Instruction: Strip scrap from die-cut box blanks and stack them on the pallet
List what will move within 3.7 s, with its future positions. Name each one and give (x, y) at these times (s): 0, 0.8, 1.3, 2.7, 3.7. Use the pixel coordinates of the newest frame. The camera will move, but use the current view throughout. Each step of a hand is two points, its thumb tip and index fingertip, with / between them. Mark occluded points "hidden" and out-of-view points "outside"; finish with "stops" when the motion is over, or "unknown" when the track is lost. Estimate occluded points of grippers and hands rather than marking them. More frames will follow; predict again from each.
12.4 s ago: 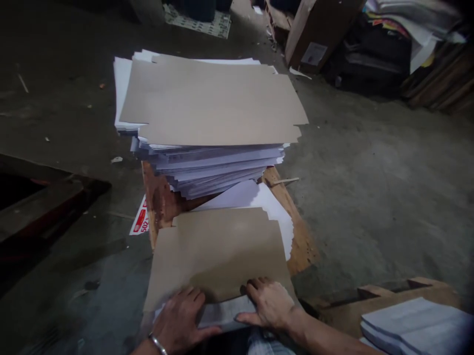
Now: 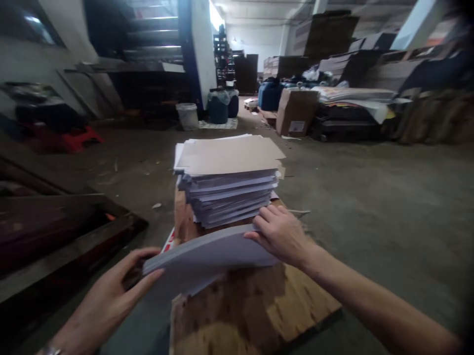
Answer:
bundle of brown-and-white die-cut box blanks: (211, 256) (230, 273) (236, 268) (234, 275) (240, 300)
left hand: (164, 270)/(162, 252) (208, 324)/(189, 316) (210, 273)/(201, 285) (215, 255)/(213, 267) outside
right hand: (240, 232)/(255, 226) (260, 311)/(275, 299) (248, 277)/(262, 276) (251, 259)/(257, 269) outside/(279, 349)

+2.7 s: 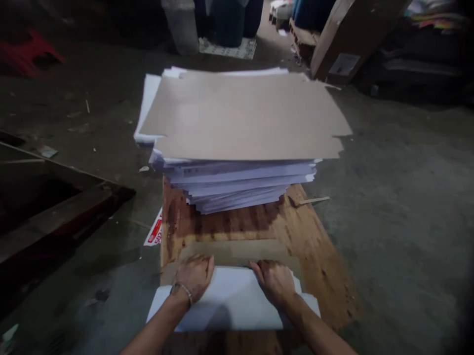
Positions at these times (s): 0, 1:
bundle of brown-and-white die-cut box blanks: (233, 286) (238, 312)
left hand: (211, 260)/(208, 272) outside
right hand: (255, 266)/(261, 276) outside

